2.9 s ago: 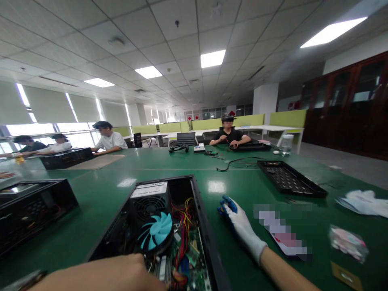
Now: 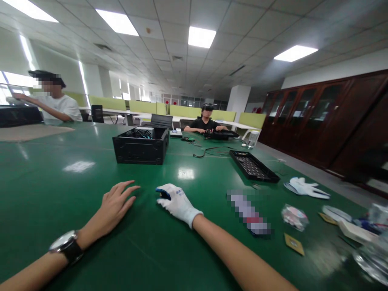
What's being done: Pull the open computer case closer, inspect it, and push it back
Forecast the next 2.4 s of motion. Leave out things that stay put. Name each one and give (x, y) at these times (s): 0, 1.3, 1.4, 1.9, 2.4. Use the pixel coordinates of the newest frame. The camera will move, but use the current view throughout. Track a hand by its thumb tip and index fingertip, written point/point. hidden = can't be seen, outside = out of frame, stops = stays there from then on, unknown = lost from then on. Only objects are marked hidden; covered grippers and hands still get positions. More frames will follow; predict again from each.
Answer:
left hand: (136, 200)/(142, 190) (137, 206)/(148, 197) (137, 206)/(148, 198) (138, 206)/(148, 197) (138, 206)/(147, 200)

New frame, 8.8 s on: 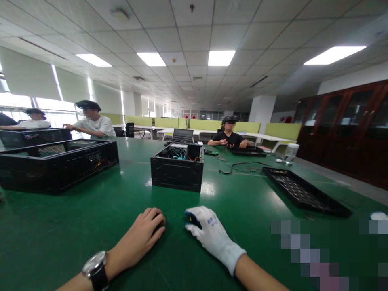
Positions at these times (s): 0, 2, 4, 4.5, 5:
open black computer case with blue fan: (178, 166) outside hidden (176, 232) (169, 164)
left hand: (165, 227)/(165, 227) outside unknown
right hand: (189, 227)/(187, 212) (226, 193)/(224, 189) unknown

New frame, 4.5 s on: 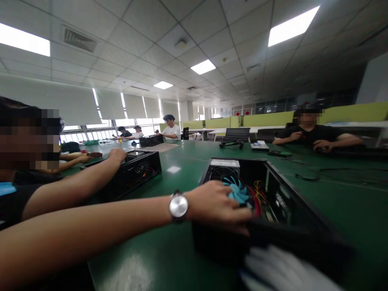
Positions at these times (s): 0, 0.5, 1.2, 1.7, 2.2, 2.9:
open black computer case with blue fan: (258, 212) (235, 162) stops
left hand: (244, 230)/(243, 214) (240, 214)/(245, 204) (234, 215)/(240, 212) (234, 215)/(240, 212) (234, 215)/(240, 212) (236, 195)/(240, 192)

